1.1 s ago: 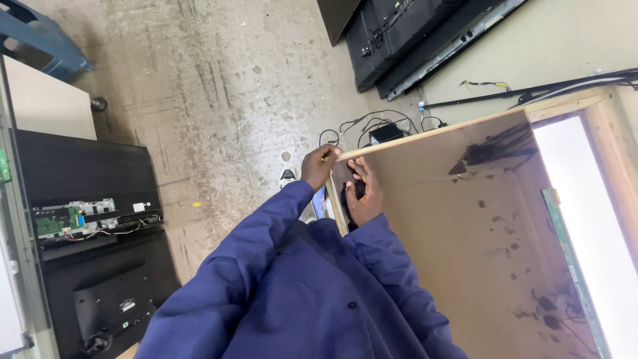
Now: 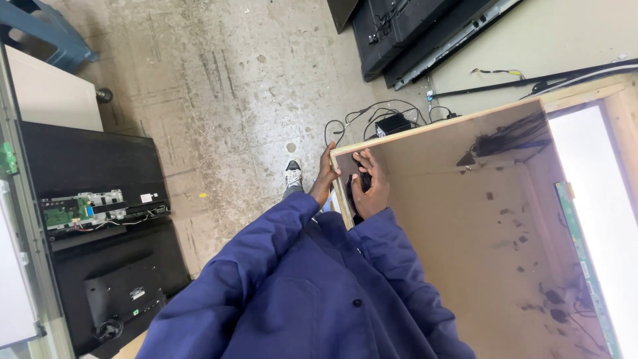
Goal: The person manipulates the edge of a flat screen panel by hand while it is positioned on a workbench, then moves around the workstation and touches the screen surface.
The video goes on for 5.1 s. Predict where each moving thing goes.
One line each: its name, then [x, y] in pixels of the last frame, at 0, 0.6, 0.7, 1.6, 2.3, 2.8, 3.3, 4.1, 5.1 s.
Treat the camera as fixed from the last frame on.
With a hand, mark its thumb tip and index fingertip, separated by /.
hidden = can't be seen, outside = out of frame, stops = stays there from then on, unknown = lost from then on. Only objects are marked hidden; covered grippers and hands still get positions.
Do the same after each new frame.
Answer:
left hand: [340, 167]/[334, 141] [340, 169]/[336, 144] [337, 162]/[341, 145] [345, 154]/[370, 123] [340, 166]/[352, 187] [346, 174]/[355, 195] stops
right hand: [355, 175]/[366, 149] [354, 176]/[366, 150] [355, 177]/[366, 151] [374, 144]/[377, 130] [303, 224]/[313, 223] [282, 161]/[288, 164] [255, 153]/[260, 157] [260, 154]/[265, 158] [263, 155]/[268, 160]

